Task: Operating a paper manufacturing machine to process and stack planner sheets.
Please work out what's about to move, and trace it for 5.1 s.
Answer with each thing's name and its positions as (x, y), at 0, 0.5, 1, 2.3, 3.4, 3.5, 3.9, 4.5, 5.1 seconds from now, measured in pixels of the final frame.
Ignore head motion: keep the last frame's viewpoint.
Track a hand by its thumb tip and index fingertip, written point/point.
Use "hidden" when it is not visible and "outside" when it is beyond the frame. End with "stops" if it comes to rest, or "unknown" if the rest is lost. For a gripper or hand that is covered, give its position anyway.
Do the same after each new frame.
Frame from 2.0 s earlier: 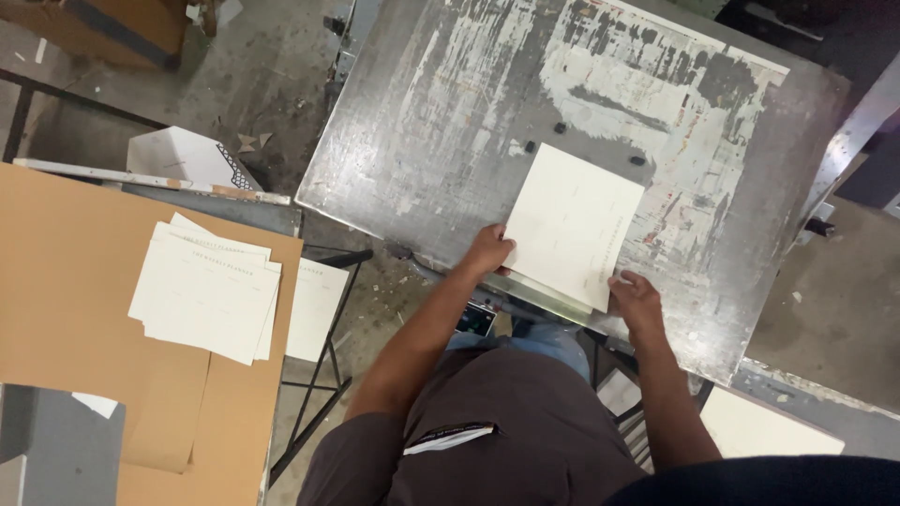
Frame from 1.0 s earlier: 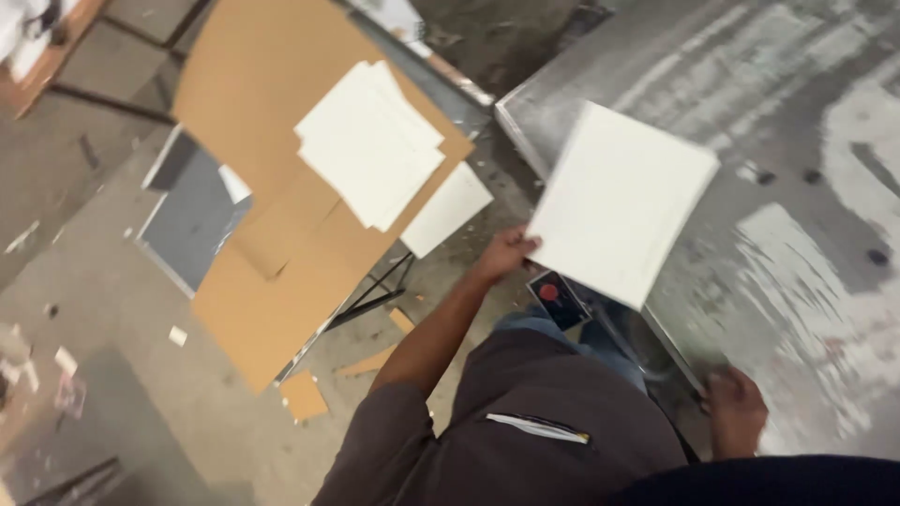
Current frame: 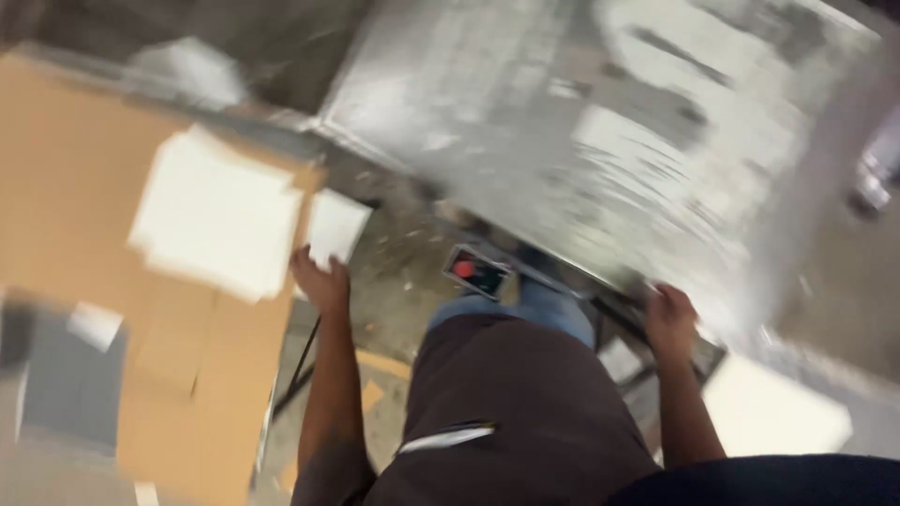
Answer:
white printed planner sheet: (773, 415) (803, 437) (779, 434) (768, 426) (602, 204) (601, 203) (601, 177) (598, 170) (599, 168)
left hand: (332, 260)/(312, 248) (443, 304)/(447, 290) (428, 300)/(429, 288) (442, 299)/(442, 294) (525, 236)/(531, 242) (523, 230)/(529, 236) (526, 206)/(530, 210) (520, 223)/(517, 180) (523, 221)/(519, 180)
right hand: (653, 294)/(659, 287) (734, 375)/(770, 373) (722, 391)/(765, 379) (794, 423)/(793, 431) (602, 260)/(622, 250) (626, 253)/(647, 245) (629, 228)/(646, 213) (629, 214)/(640, 202) (630, 210)/(649, 194)

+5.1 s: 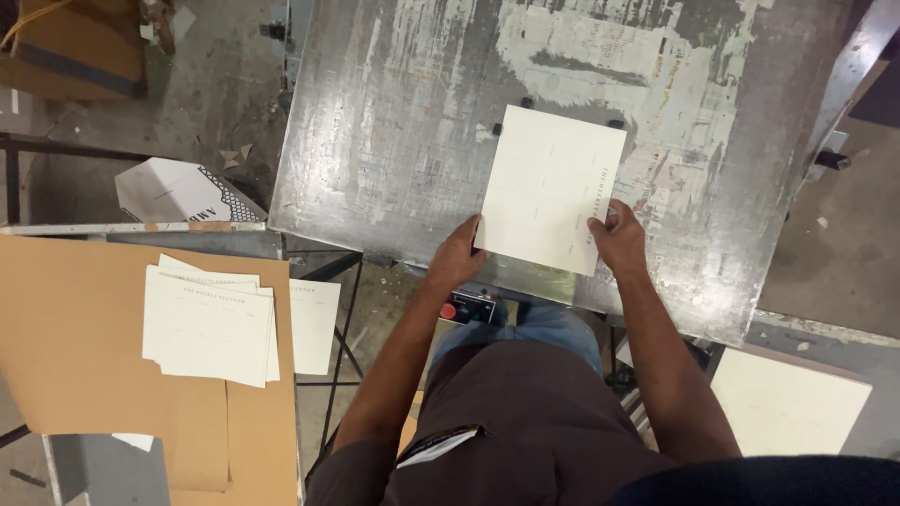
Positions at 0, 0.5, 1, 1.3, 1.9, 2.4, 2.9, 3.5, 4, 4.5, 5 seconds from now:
left hand: (487, 253)/(476, 214) (487, 254)/(475, 213) (482, 253)/(474, 217) (482, 252)/(474, 217) (481, 252)/(474, 217) (479, 255)/(468, 219) (482, 341)/(486, 335) (482, 335)/(478, 322) (462, 334)/(461, 321) (423, 332)/(420, 318) (412, 328)/(412, 318)
right hand: (591, 221)/(608, 201) (592, 203)/(613, 181) (594, 201)/(615, 181) (594, 202)/(615, 182) (593, 201)/(616, 180) (582, 208)/(619, 188) (587, 216)/(590, 177) (565, 194)/(590, 149) (549, 156)/(585, 110) (645, 38)/outside (609, 320)/(615, 309)

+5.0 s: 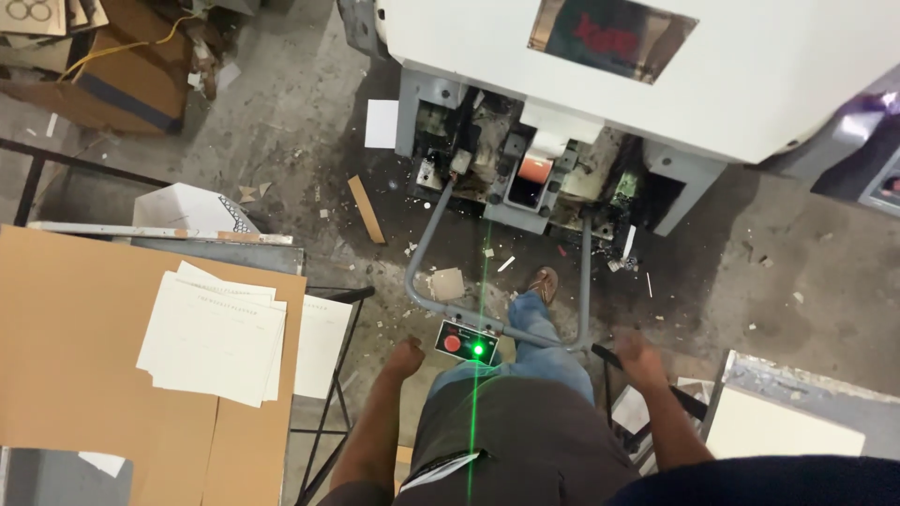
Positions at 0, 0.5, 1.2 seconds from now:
left hand: (422, 349)/(422, 340) (451, 336)/(449, 328) (525, 250)/(518, 235)
right hand: (619, 348)/(624, 338) (615, 354)/(620, 352) (622, 258)/(640, 230)

